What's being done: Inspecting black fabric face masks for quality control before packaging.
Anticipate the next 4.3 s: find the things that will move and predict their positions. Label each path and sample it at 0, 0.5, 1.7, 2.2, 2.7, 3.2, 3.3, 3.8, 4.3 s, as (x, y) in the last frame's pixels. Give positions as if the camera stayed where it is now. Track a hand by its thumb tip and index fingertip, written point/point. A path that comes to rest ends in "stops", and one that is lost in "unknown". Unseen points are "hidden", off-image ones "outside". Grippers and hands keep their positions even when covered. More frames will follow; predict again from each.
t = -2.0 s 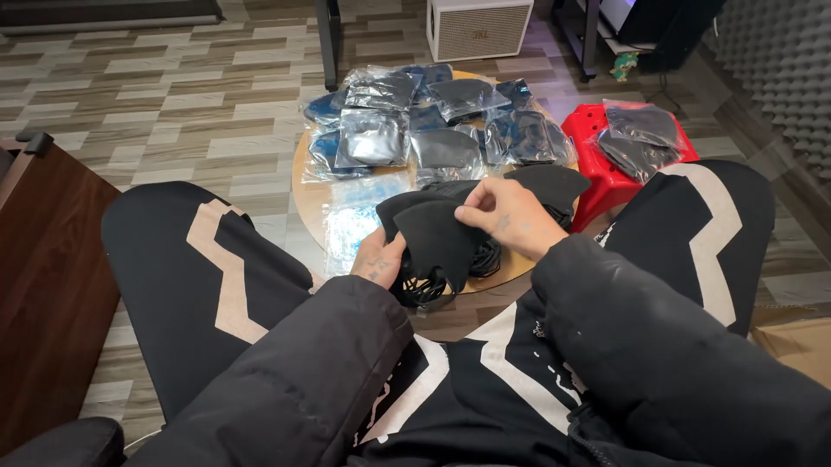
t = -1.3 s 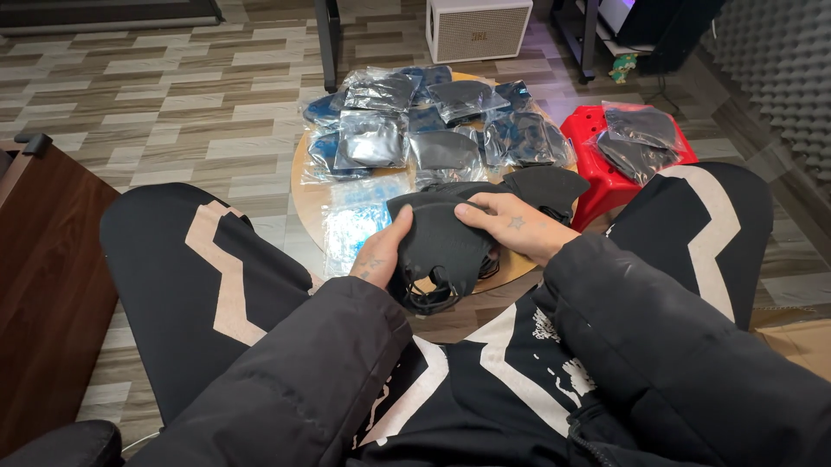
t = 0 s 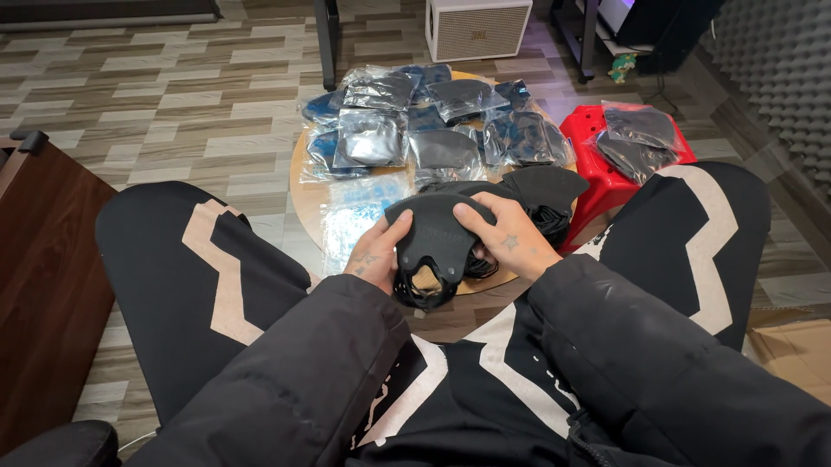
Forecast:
stack of black face masks: (434, 239) (431, 242) (402, 236) (397, 231) (416, 242) (441, 248) (441, 248) (441, 240) (452, 247)
black fabric face mask: hidden hidden (469, 207) (486, 236) (442, 236) (446, 242) (446, 243) hidden hidden
left hand: (413, 212)/(403, 207) (434, 222)/(425, 231) (394, 224)/(380, 232) (386, 219)/(375, 226) (422, 219)/(409, 220) (426, 212)/(424, 217) (430, 210)/(431, 213) (394, 193)/(412, 185) (434, 230)/(432, 225)
right hand: (454, 205)/(452, 218) (453, 208)/(451, 219) (499, 194)/(497, 185) (501, 201)/(494, 200) (456, 214)/(463, 209) (456, 211)/(461, 206) (447, 205)/(448, 225) (457, 202)/(451, 228) (454, 206)/(462, 221)

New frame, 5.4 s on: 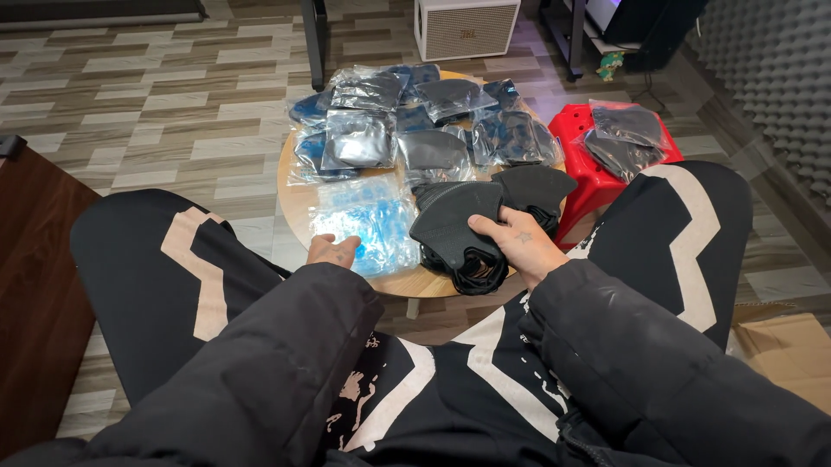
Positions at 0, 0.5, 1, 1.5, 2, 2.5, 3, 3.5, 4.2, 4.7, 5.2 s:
stack of black face masks: (458, 228) (458, 227) (459, 227) (458, 228) (457, 227) (456, 228) (464, 188) (458, 168) (437, 226) (448, 214) (434, 213)
clear plastic bag: (366, 227) (364, 226) (367, 228) (367, 229) (371, 240) (368, 240) (362, 243) (391, 239) (416, 232) (429, 217) (424, 211)
left hand: (366, 261)/(348, 243) (361, 238)/(346, 228) (362, 227)/(353, 218) (308, 209)/(307, 228) (367, 226)/(355, 221) (353, 217)/(353, 205) (378, 207)/(365, 199) (412, 213)/(402, 199) (443, 218)/(434, 195) (402, 187)/(356, 143) (419, 200)/(406, 190)
right hand: (465, 216)/(480, 208) (468, 215)/(482, 207) (468, 216)/(479, 207) (468, 216)/(478, 209) (463, 217)/(481, 204) (456, 219)/(475, 203) (471, 180)/(470, 156) (460, 169)/(453, 151) (447, 212)/(436, 209) (470, 213)/(465, 214) (452, 207)/(455, 210)

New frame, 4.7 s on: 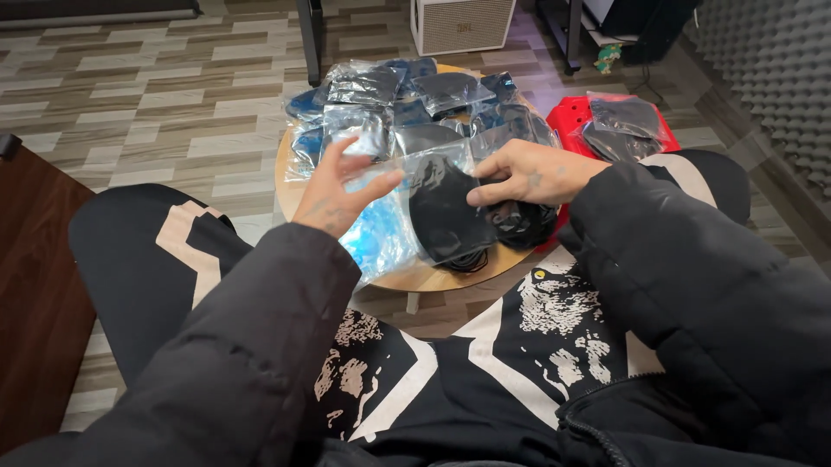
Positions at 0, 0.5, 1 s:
stack of black face masks: (448, 208) (435, 206) (399, 183)
clear plastic bag: (431, 208) (428, 204) (397, 170)
left hand: (402, 180)/(355, 137) (420, 193)/(405, 184) (384, 165)/(369, 160)
right hand: (470, 206)/(465, 207) (452, 200)/(456, 203) (493, 166)/(482, 179)

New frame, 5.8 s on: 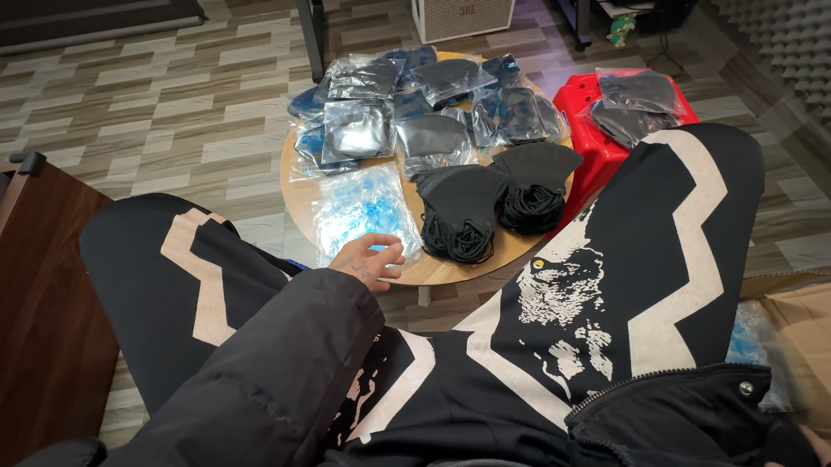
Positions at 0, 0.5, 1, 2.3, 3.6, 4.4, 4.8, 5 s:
small stack of black face masks: (461, 191) (461, 191) (461, 191) (462, 189) (393, 239) (411, 237) (422, 238) (426, 238)
black fabric face mask: hidden hidden hidden hidden (454, 197) (424, 236) (425, 238) hidden
left hand: (400, 245)/(398, 242) (388, 255)/(374, 237) (381, 257)/(369, 239) (404, 208)/(392, 200) (382, 223)/(371, 225) (406, 204)/(402, 210) (401, 196)/(394, 216) (389, 197)/(399, 198)

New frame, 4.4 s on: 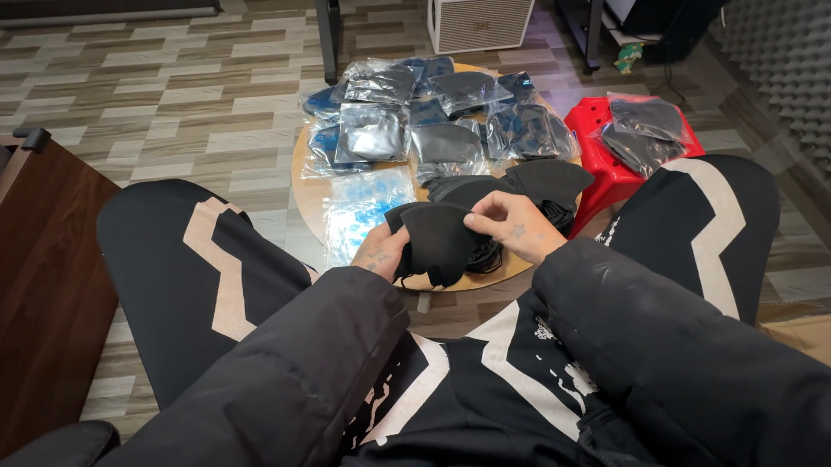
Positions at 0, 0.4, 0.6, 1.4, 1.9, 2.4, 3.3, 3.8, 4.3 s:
small stack of black face masks: (426, 241) (437, 243) (442, 243) (443, 241) (416, 239) (412, 239) (432, 243) (444, 237) (440, 242)
black fabric face mask: (465, 191) (465, 191) (465, 191) (465, 191) (465, 191) (469, 204) (437, 239) hidden hidden
left hand: (428, 208)/(420, 214) (427, 199)/(412, 219) (412, 199)/(419, 202) (434, 210)/(435, 218) (399, 220)/(387, 229) (400, 221)/(386, 230) (412, 193)/(417, 216) (400, 197)/(416, 190) (429, 214)/(432, 219)
right hand: (469, 222)/(473, 220) (462, 219)/(466, 214) (465, 214)/(459, 221) (463, 206)/(457, 221) (483, 230)/(483, 217) (499, 203)/(501, 189) (464, 223)/(470, 222) (467, 215)/(460, 226) (454, 212)/(450, 223)

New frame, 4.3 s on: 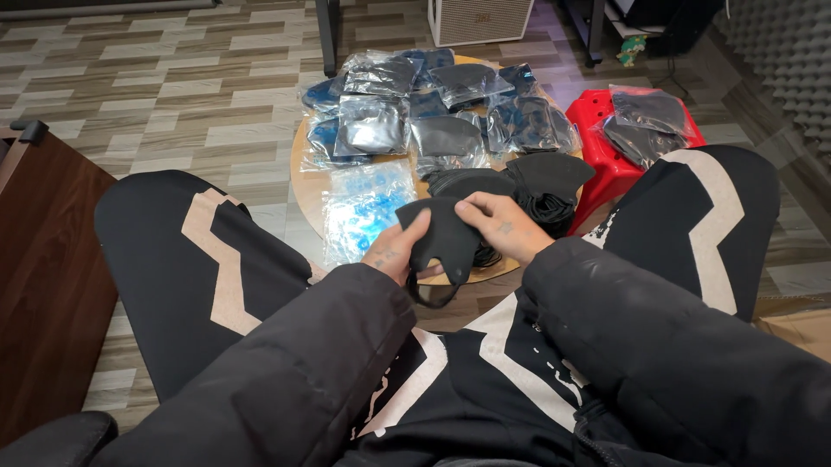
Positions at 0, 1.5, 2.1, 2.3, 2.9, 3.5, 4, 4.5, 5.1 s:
small stack of black face masks: (440, 235) (411, 232) (409, 226) (405, 223) (433, 233) (440, 228) (440, 229) (409, 232) (416, 232)
black fabric face mask: (465, 182) (476, 194) (488, 193) (463, 229) (437, 229) hidden hidden hidden hidden
left hand: (430, 207)/(432, 211) (395, 219)/(384, 225) (392, 211)/(383, 218) (396, 206)/(388, 215) (413, 186)/(417, 208) (397, 188)/(415, 182) (402, 180)/(413, 193) (395, 216)/(386, 228) (400, 220)/(387, 228)
right hand: (455, 204)/(450, 216) (510, 184)/(511, 174) (526, 166)/(519, 163) (487, 198)/(479, 195) (465, 213)/(469, 212) (463, 206)/(455, 223) (459, 202)/(451, 218) (476, 214)/(479, 213) (485, 219)/(490, 208)

